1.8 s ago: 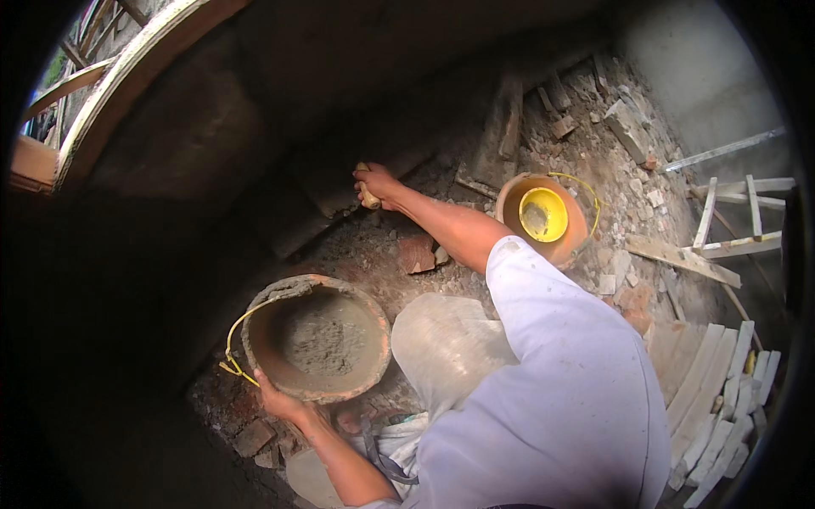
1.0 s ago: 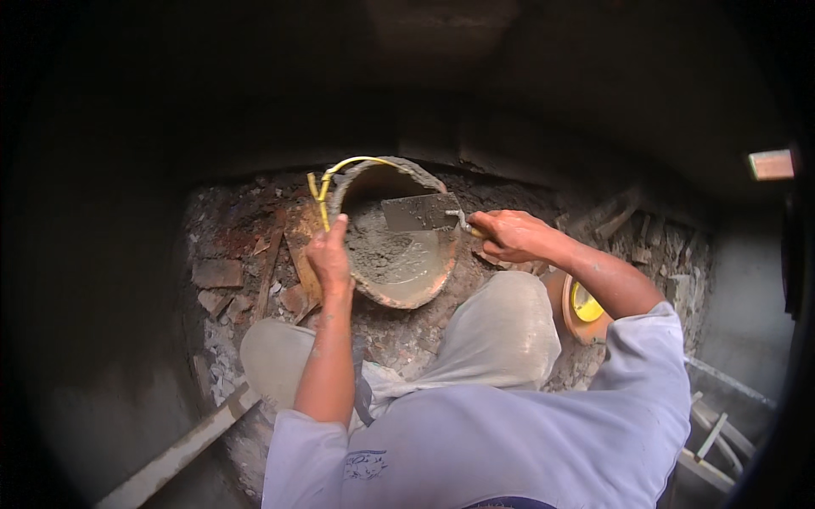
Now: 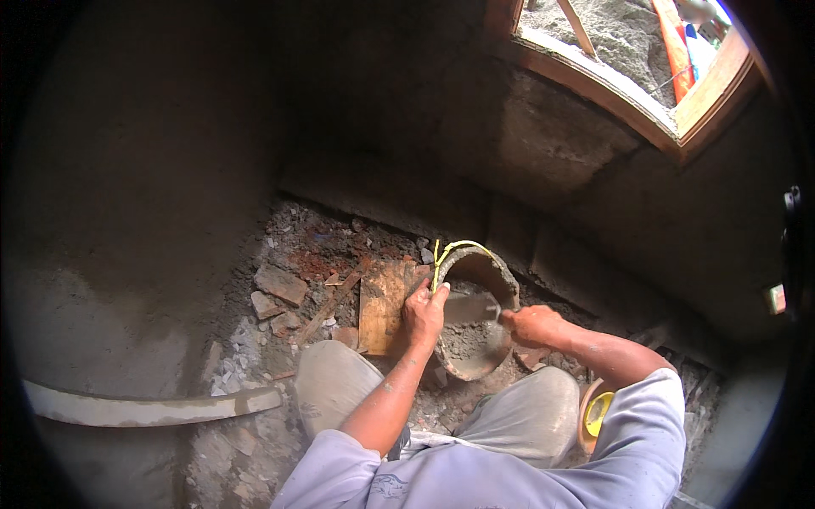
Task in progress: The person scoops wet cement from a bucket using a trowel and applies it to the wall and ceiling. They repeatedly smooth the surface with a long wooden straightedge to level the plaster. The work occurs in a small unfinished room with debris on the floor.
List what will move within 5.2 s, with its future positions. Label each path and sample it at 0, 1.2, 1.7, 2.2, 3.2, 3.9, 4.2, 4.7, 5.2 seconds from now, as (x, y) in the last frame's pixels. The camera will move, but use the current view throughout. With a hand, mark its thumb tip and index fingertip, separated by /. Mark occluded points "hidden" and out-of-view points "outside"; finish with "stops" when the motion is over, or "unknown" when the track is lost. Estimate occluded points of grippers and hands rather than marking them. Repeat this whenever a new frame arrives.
cement bucket with yellow handle: (474, 313) (473, 309) (473, 310) (475, 310) (472, 311) (478, 321) (468, 335) (273, 331) (176, 386)
steel trowel with wooden handle: (481, 309) (481, 324) (485, 318) (500, 330) (527, 319) (540, 343) (471, 367) (434, 293) hidden
left hand: (444, 285)/(440, 294) (445, 278)/(441, 278) (445, 279)/(439, 279) (451, 279)/(439, 288) (448, 298)/(431, 306) (440, 338)/(432, 346) (381, 376)/(372, 391) (207, 400)/(211, 425) (141, 435)/(159, 445)
right hand: (517, 330)/(509, 320) (508, 343)/(501, 333) (523, 345)/(515, 336) (537, 351)/(532, 342) (554, 346)/(556, 338) (571, 367)/(566, 358) (511, 406)/(502, 393) (578, 353)/(554, 332) unknown

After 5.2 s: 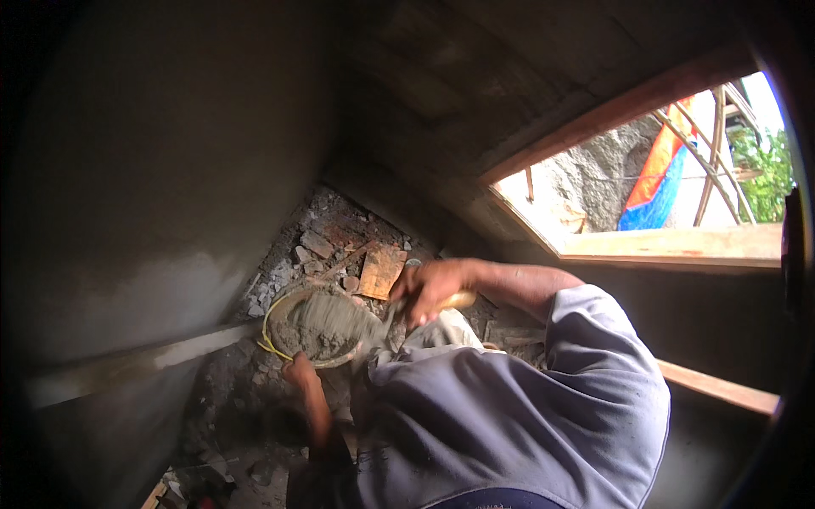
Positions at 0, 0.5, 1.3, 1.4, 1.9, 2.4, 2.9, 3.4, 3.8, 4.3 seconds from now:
cement bucket with yellow handle: (315, 326) (334, 304) (343, 284) (337, 290) (304, 322) (340, 282) (357, 276) (307, 315) (310, 309) (332, 298)
steel trowel with wooden handle: (377, 323) (411, 235) (379, 282) (378, 285) (499, 173) (391, 261) (378, 289) (389, 305) (479, 214) (453, 198)
left hand: (299, 350)/(298, 352) (312, 329)/(311, 333) (312, 311)/(312, 320) (306, 317)/(307, 324) (284, 350)/(284, 353) (310, 308)/(308, 317) (322, 299)/(320, 307) (287, 340)/(285, 340) (289, 337)/(286, 338) (306, 329)/(304, 333)
right hand: (414, 325)/(404, 321) (446, 265)/(443, 247) (408, 306)/(410, 296) (411, 308)/(413, 299) (512, 193)/(512, 198) (418, 279)/(419, 274) (405, 311)/(409, 299) (424, 312)/(423, 312) (499, 240)/(502, 232) (467, 209)/(473, 208)

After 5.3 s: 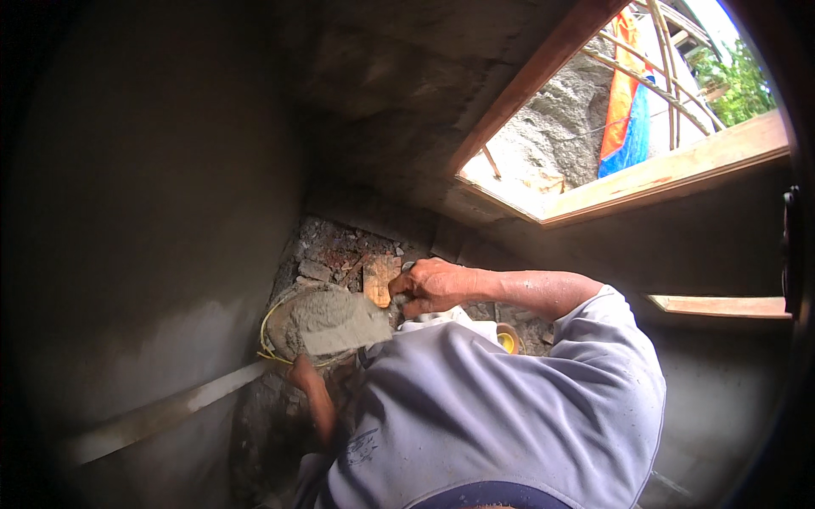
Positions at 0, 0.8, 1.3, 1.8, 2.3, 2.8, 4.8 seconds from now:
cement bucket with yellow handle: (306, 323) (340, 296) (348, 293) (332, 305) (307, 323) (316, 317) (308, 335)
steel trowel with wooden handle: (362, 321) (365, 266) (402, 281) (364, 295) (343, 323) (380, 169) (404, 85)
left hand: (300, 356)/(299, 356) (316, 326)/(317, 333) (326, 313)/(325, 321) (303, 335)/(304, 339) (293, 357)/(294, 358) (297, 346)/(300, 352) (300, 368)/(305, 373)
right hand: (408, 311)/(404, 298) (399, 280)/(398, 276) (430, 289)/(430, 287) (392, 308)/(393, 298) (385, 315)/(385, 307) (420, 193)/(418, 178) (386, 108)/(383, 103)

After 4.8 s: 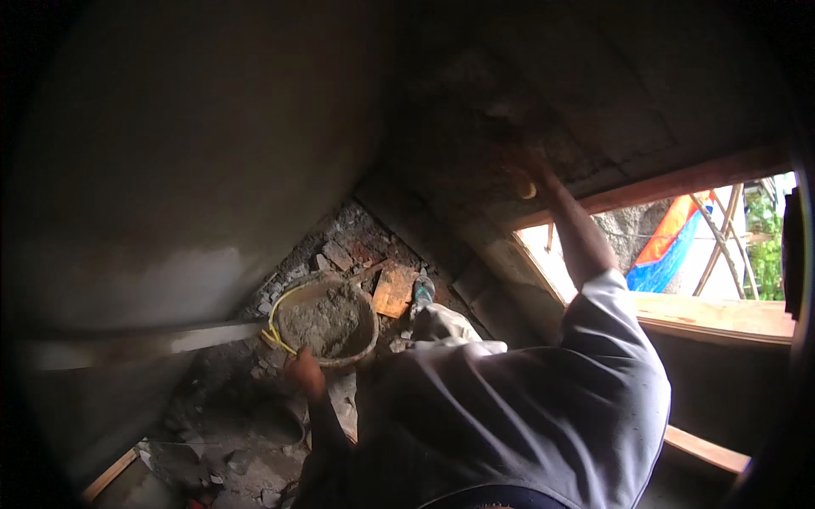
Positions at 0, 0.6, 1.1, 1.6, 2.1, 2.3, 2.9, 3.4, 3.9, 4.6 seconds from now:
cement bucket with yellow handle: (323, 322) (372, 282) (377, 289) (347, 287) (321, 320) (326, 316) (367, 281) (364, 294) (350, 276) (338, 291)
steel trowel with wooden handle: (509, 143) (373, 290) (377, 310) (379, 284) (429, 165) (437, 110) (366, 301) (361, 311) (385, 275) (478, 64)
left hand: (305, 349)/(306, 355) (334, 297)/(331, 303) (343, 297)/(340, 306) (316, 313)/(318, 319) (301, 350)/(303, 357) (305, 345)/(307, 350) (332, 289)/(328, 296) (331, 296)/(327, 303) (314, 301)/(317, 312) (312, 313)/(313, 318)
right hand: (486, 158)/(482, 148) (395, 307)/(393, 304) (392, 329)/(390, 324) (406, 307)/(405, 299) (430, 177)/(424, 179) (459, 152)/(460, 147) (390, 309)/(389, 305) (381, 331)/(380, 325) (423, 292)/(421, 285) (509, 108)/(503, 98)

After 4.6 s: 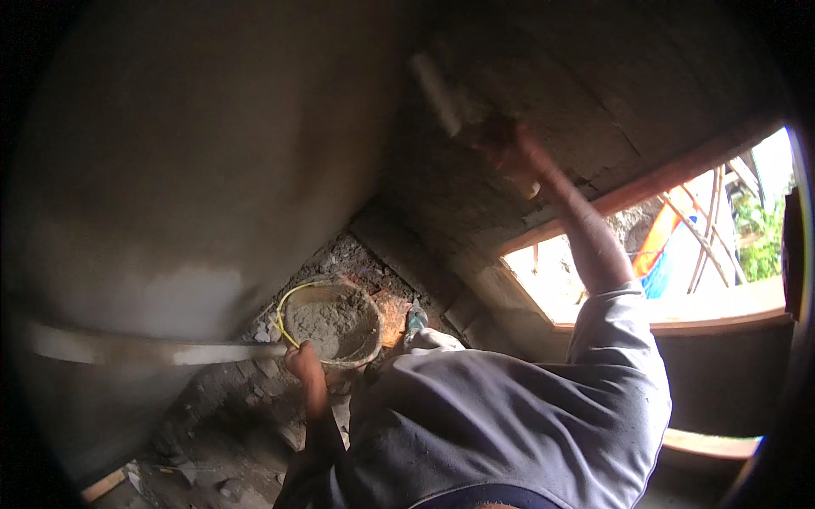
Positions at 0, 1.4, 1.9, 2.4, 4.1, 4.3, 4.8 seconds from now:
cement bucket with yellow handle: (330, 322) (345, 301) (325, 318) (325, 325) (320, 327) (313, 344) (322, 329)
steel trowel with wooden handle: (452, 112) (365, 307) (353, 332) (505, 123) (343, 332) (336, 344) (445, 136)
left hand: (305, 342)/(306, 347) (308, 318)/(307, 326) (295, 343)/(297, 345) (298, 344)/(299, 349) (302, 345)/(305, 347) (294, 369)/(297, 374) (294, 347)/(297, 352)
right hand: (480, 152)/(476, 142) (386, 331)/(386, 323) (401, 343)/(394, 330) (514, 155)/(512, 143) (387, 338)/(382, 330) (397, 341)/(382, 330) (475, 189)/(484, 170)

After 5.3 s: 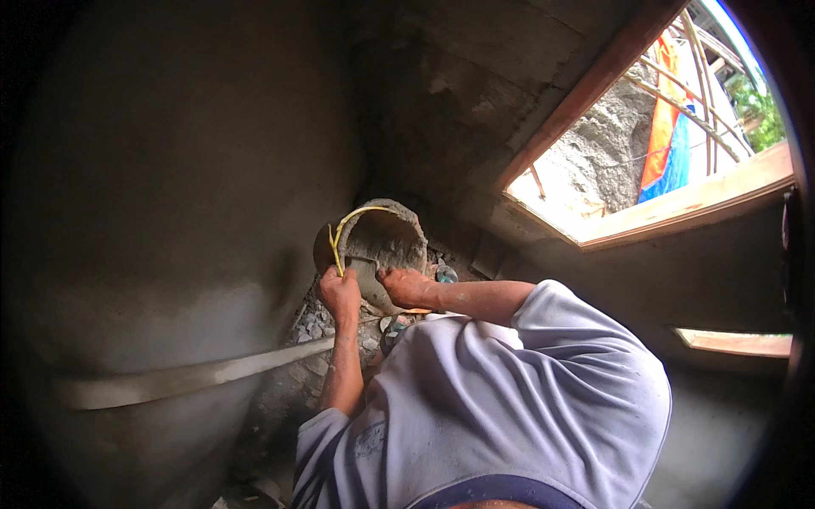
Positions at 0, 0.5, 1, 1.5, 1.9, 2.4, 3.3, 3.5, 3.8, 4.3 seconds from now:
cement bucket with yellow handle: (377, 255) (380, 259) (382, 248) (343, 221) (350, 259) (341, 315) (387, 245) (379, 253) (378, 254) (386, 249)
steel trowel with wooden handle: (368, 276) (405, 249) (400, 269) (338, 246) (386, 251) (403, 246) (382, 264) (393, 241) (386, 264) (369, 247)
left hand: (347, 273)/(344, 278) (347, 274)/(345, 282) (351, 264)/(350, 273) (316, 269)/(319, 272) (325, 293)/(325, 293) (328, 342)/(329, 343) (357, 264)/(353, 269) (342, 266)/(339, 271) (336, 271)/(334, 277) (348, 268)/(347, 273)
right hand: (400, 283)/(390, 271) (420, 268)/(417, 259) (412, 280)/(414, 274) (357, 274)/(349, 268) (408, 273)/(405, 264) (447, 240)/(436, 243) (399, 278)/(395, 268) (413, 259)/(408, 246) (411, 272)/(412, 268) (390, 275)/(391, 266)

